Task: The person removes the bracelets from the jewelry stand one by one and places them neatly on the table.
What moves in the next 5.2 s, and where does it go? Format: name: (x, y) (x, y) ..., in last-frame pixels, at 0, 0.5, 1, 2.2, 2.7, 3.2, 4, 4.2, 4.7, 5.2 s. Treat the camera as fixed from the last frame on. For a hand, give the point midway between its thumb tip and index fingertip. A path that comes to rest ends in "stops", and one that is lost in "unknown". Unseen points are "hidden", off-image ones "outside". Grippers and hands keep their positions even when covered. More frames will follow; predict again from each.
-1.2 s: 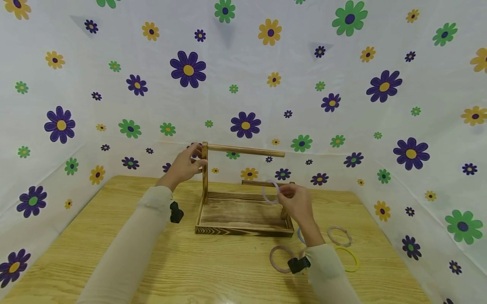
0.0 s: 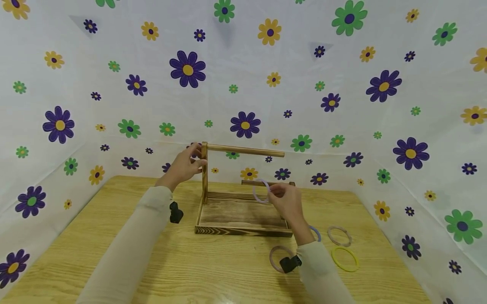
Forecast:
pale lavender bangle bracelet: (261, 191) (257, 191) (253, 190) (243, 190) (242, 192) (243, 198) (245, 209) (245, 212) (245, 217) (245, 221)
right hand: (269, 190) (265, 189) (262, 190) (251, 189) (251, 191) (252, 194) (253, 203) (254, 205) (255, 209) (255, 212)

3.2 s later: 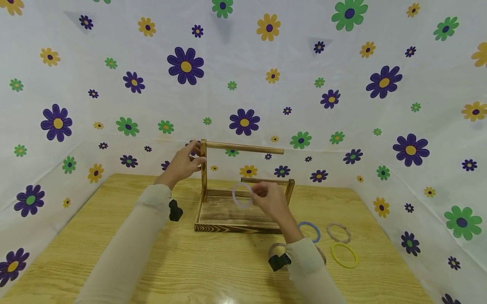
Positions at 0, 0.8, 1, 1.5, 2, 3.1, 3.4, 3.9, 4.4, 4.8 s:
pale lavender bangle bracelet: (243, 196) (244, 207) (244, 209) (245, 214) (245, 219) (245, 225) (245, 227) (245, 230) (246, 232) (246, 235)
right hand: (251, 192) (253, 201) (253, 203) (254, 207) (254, 210) (254, 215) (255, 216) (254, 218) (254, 221) (254, 223)

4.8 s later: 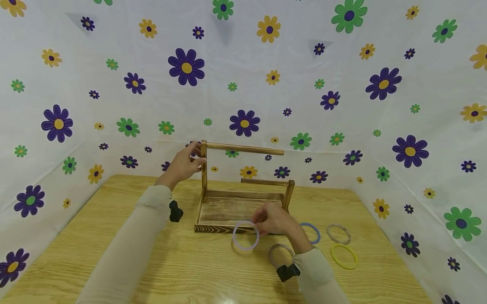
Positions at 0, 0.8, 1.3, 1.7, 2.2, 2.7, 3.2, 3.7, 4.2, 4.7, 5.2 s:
pale lavender bangle bracelet: (246, 236) (245, 242) (245, 245) (245, 246) (246, 249) (246, 251) (246, 254) stops
right hand: (254, 224) (254, 230) (254, 232) (255, 234) (254, 237) (255, 239) (254, 241) (253, 243) stops

